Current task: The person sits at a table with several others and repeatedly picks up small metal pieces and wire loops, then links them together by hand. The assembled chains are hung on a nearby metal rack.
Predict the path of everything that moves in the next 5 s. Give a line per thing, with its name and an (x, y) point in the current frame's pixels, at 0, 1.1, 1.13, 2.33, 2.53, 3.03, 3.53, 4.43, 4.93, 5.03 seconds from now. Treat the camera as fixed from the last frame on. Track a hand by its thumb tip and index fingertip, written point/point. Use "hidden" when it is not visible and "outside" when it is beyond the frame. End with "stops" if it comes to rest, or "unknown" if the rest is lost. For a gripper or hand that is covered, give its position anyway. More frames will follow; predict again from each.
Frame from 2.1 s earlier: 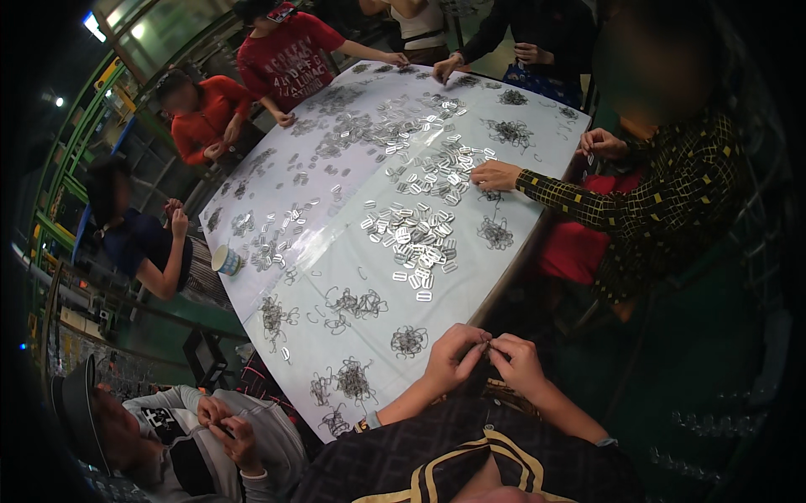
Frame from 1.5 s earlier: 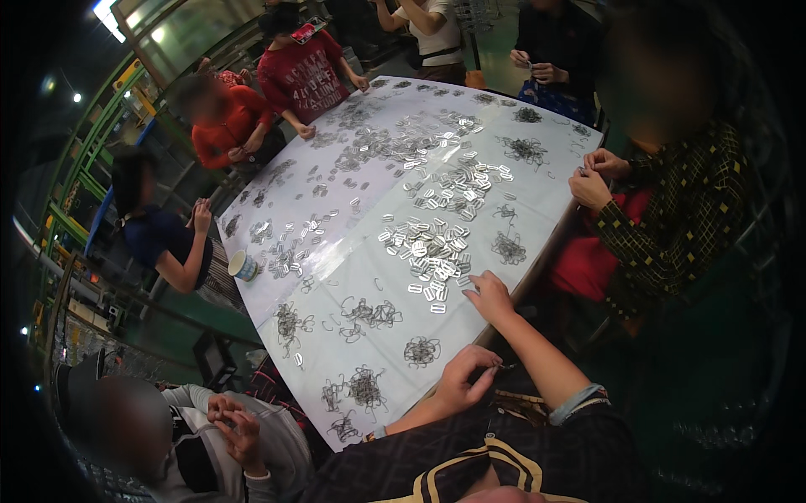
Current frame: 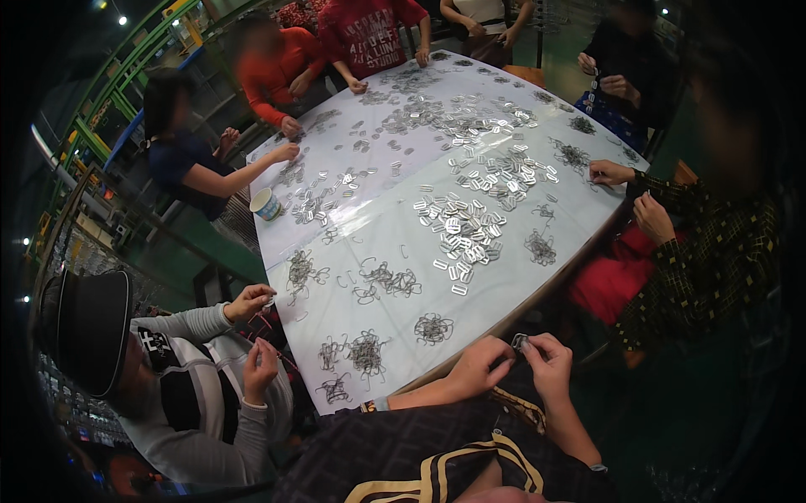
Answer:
chain of metal buckles and wire hooks: (514, 351) (508, 358) (508, 357) (500, 353) (499, 358) (492, 363) (491, 364) (486, 344) (511, 343) (511, 343)
silver slotted metal buckle: (458, 289) (458, 289) (458, 289) (458, 289) (458, 289) (458, 289) (467, 298) (489, 334) hidden hidden
thin dark wire hook: hidden (402, 294) (412, 295) (499, 346) (500, 352) hidden hidden hidden hidden hidden
left hand: (508, 363)/(510, 355) (399, 297)/(397, 295) (402, 298)/(399, 296) (495, 351)/(494, 346) (495, 354)/(496, 348) (494, 366)/(499, 358) (495, 365)/(498, 359) (489, 351)/(486, 345) (411, 286)/(411, 283) (408, 288)/(408, 289)
right hand: (525, 345)/(523, 340) (522, 353)/(522, 350) (522, 353)/(521, 350) (506, 356)/(507, 350) (507, 354)/(507, 348) (466, 302)/(467, 290) (471, 300)/(473, 294) (498, 338)/(498, 332) (520, 342)/(520, 339) (521, 343)/(521, 339)

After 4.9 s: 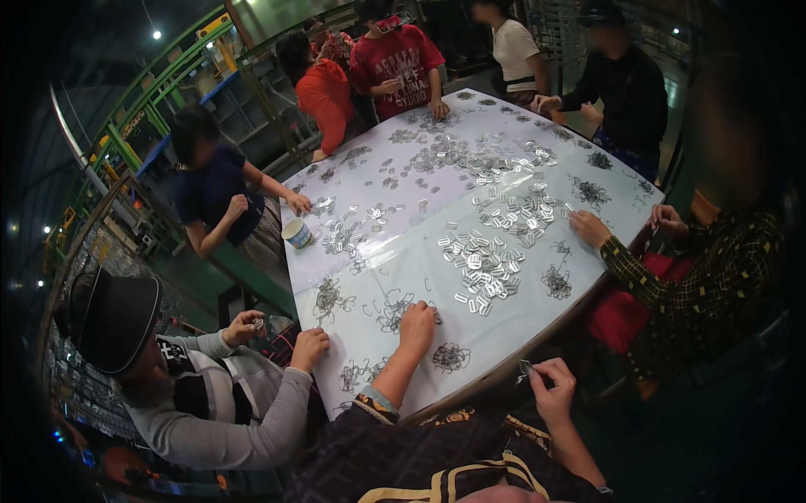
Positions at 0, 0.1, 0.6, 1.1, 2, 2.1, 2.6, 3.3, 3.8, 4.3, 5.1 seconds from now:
chain of metal buckles and wire hooks: (524, 371) (524, 371) (519, 377) (516, 377) (510, 378) (507, 378) (507, 381) (509, 389) (509, 377) (515, 365) (525, 374)
silver slotted metal buckle: hidden hidden hidden hidden hidden hidden hidden (499, 288) (504, 313) (517, 357) hidden
thin dark wire hook: hidden hidden (438, 325) (432, 323) (463, 333) (486, 360) (510, 374) hidden hidden hidden hidden
left hand: (433, 318)/(433, 315) (430, 320)/(430, 320) (433, 319)/(430, 317) (426, 319)/(427, 312) (456, 334)/(456, 333) (478, 357)/(477, 354) (503, 370)/(501, 370) (509, 385)/(508, 381) (509, 377)/(508, 373) (514, 376)/(510, 373) (447, 308)/(447, 307)
right hand: (533, 371)/(533, 368) (534, 372)/(534, 368) (531, 376)/(532, 372) (524, 379)/(525, 375) (517, 381)/(519, 377) (515, 382)/(517, 377) (515, 383)/(517, 378) (496, 296)/(503, 282) (504, 313)/(506, 312) (522, 358)/(521, 355) (533, 369)/(537, 366)

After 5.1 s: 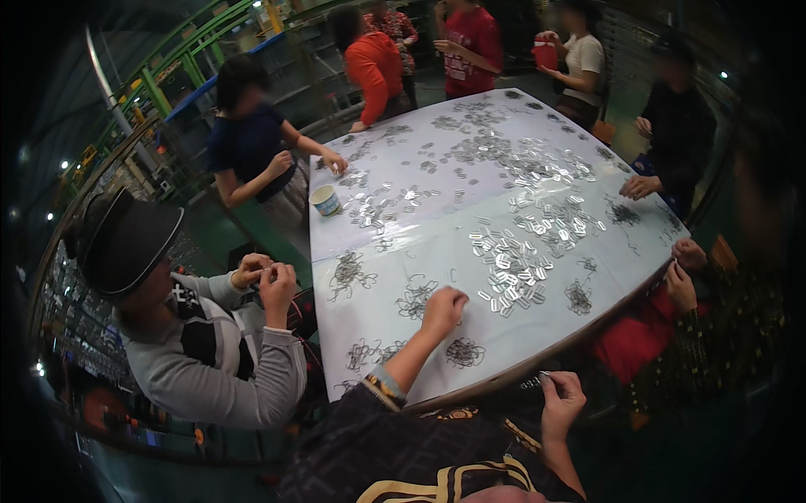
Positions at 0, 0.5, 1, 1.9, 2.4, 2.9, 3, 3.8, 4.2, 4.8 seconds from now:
chain of metal buckles and wire hooks: (534, 381) (526, 381) (521, 382) (526, 382) (518, 384) (513, 392) (516, 390) (526, 371) (525, 373) (532, 374)
silver slotted metal buckle: hidden hidden hidden hidden hidden (532, 291) (533, 291) (528, 342) (529, 363) hidden
thin dark wire hook: (453, 275) (463, 275) (473, 275) (525, 379) hidden hidden hidden hidden hidden hidden
left hand: (465, 302)/(466, 300) (463, 275)/(463, 274) (474, 285)/(473, 284) (521, 380)/(520, 374) (514, 384)/(520, 380) (513, 391)/(518, 386) (515, 390)/(518, 385) (521, 381)/(522, 375) (518, 380)/(517, 374) (450, 326)/(454, 322)
right hand: (543, 378)/(547, 376) (542, 371)/(545, 367) (534, 375)/(539, 368) (528, 387)/(531, 385) (540, 363)/(544, 358) (528, 304)/(532, 302) (531, 303)/(533, 304) (532, 340)/(529, 340) (535, 366)/(535, 362) (542, 372)/(543, 368)

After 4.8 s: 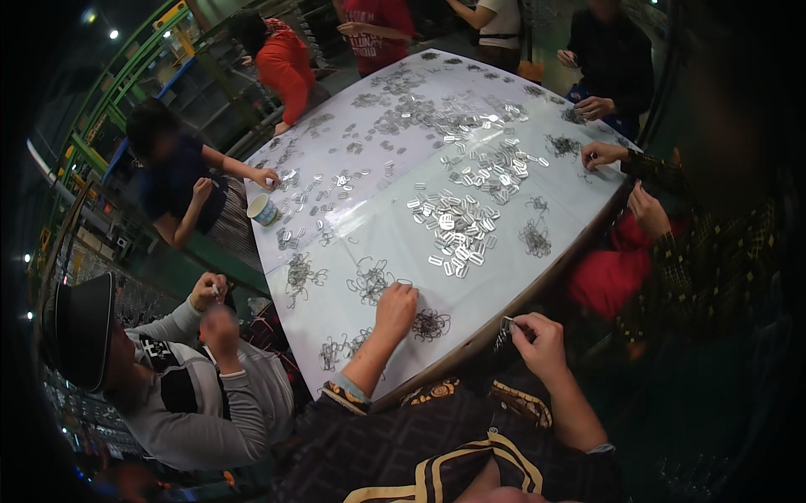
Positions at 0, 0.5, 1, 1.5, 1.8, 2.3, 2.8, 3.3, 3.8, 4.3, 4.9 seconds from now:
chain of metal buckles and wire hooks: (504, 331) (510, 327) (506, 331) (503, 323) (504, 336) (497, 360) (489, 338) (490, 335) (494, 333) (492, 335) (482, 341)
silver slotted metal buckle: hidden hidden hidden hidden hidden (483, 255) (489, 325) (490, 328) hidden hidden hidden
thin dark wire hook: (405, 283) (437, 293) (507, 317) (503, 313) hidden hidden hidden hidden hidden hidden hidden
thin dark wire hook: hidden hidden hidden hidden hidden hidden hidden hidden hidden (396, 272) (480, 331)
left hand: (413, 300)/(415, 295) (436, 296)/(437, 293) (501, 320)/(501, 316) (498, 310)/(500, 311) (497, 334)/(500, 332) (497, 360)/(498, 356) (488, 344)/(487, 339) (489, 345)/(486, 341) (402, 280)/(403, 280) (398, 274)/(397, 271) (474, 333)/(472, 330)
right hand: (514, 327)/(515, 323) (518, 328)/(519, 323) (514, 328)/(516, 322) (512, 324)/(512, 319) (508, 289)/(509, 286) (475, 265)/(481, 260) (497, 330)/(495, 324) (499, 335)/(496, 327) (504, 333)/(504, 329) (499, 337)/(499, 332) (487, 344)/(487, 338)

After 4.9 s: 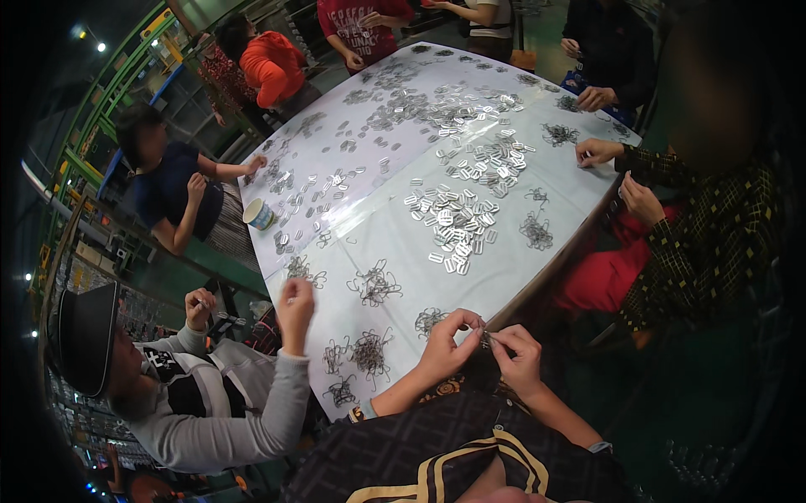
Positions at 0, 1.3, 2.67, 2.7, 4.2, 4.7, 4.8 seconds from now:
chain of metal buckles and wire hooks: (486, 340) (486, 347) (501, 332) (502, 332) (504, 335) (500, 340) (497, 340)
left hand: (478, 332)/(476, 329) (487, 349)/(489, 345) (389, 305)/(388, 290) (385, 305)/(384, 290) (339, 334)/(341, 332) (394, 300)/(394, 301) (393, 301)/(392, 300)
right hand: (492, 342)/(492, 336) (492, 277)/(492, 278) (508, 329)/(511, 328) (509, 328)/(512, 328) (513, 331)/(517, 332) (510, 337)/(513, 336) (507, 338)/(511, 336)

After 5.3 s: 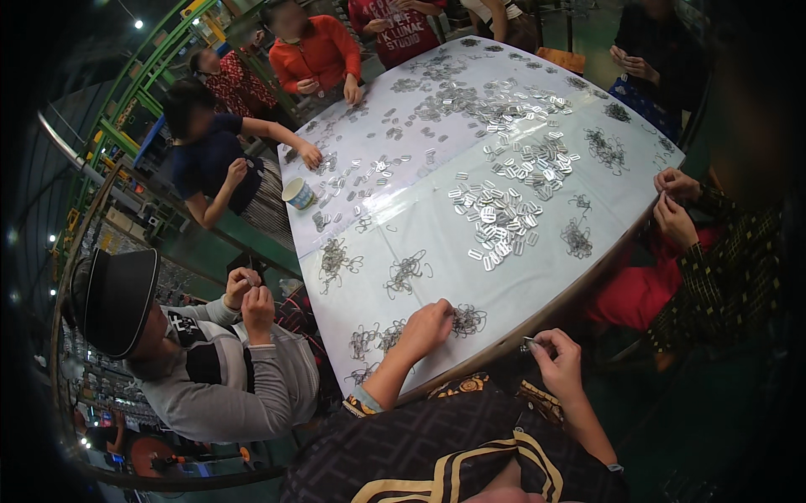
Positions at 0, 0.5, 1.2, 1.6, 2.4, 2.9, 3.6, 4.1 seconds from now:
chain of metal buckles and wire hooks: (526, 345) (517, 348) (518, 351) (514, 353) (510, 357) (512, 358) (522, 340) (528, 342)
silver slotted metal buckle: hidden hidden hidden hidden (532, 250) (543, 252) (527, 329) (530, 332)
thin dark wire hook: (452, 313) (515, 341) (517, 345) hidden hidden hidden hidden hidden
left hand: (448, 316)/(445, 310) (507, 351)/(505, 346) (510, 345)/(507, 341) (516, 353)/(515, 349) stops
right hand: (534, 345)/(536, 344) (526, 350)/(530, 346) (525, 354)/(529, 348) (548, 311)/(552, 306) (525, 262)/(529, 253) (535, 266)/(542, 257) (530, 327)/(533, 329) (532, 334)/(536, 334)

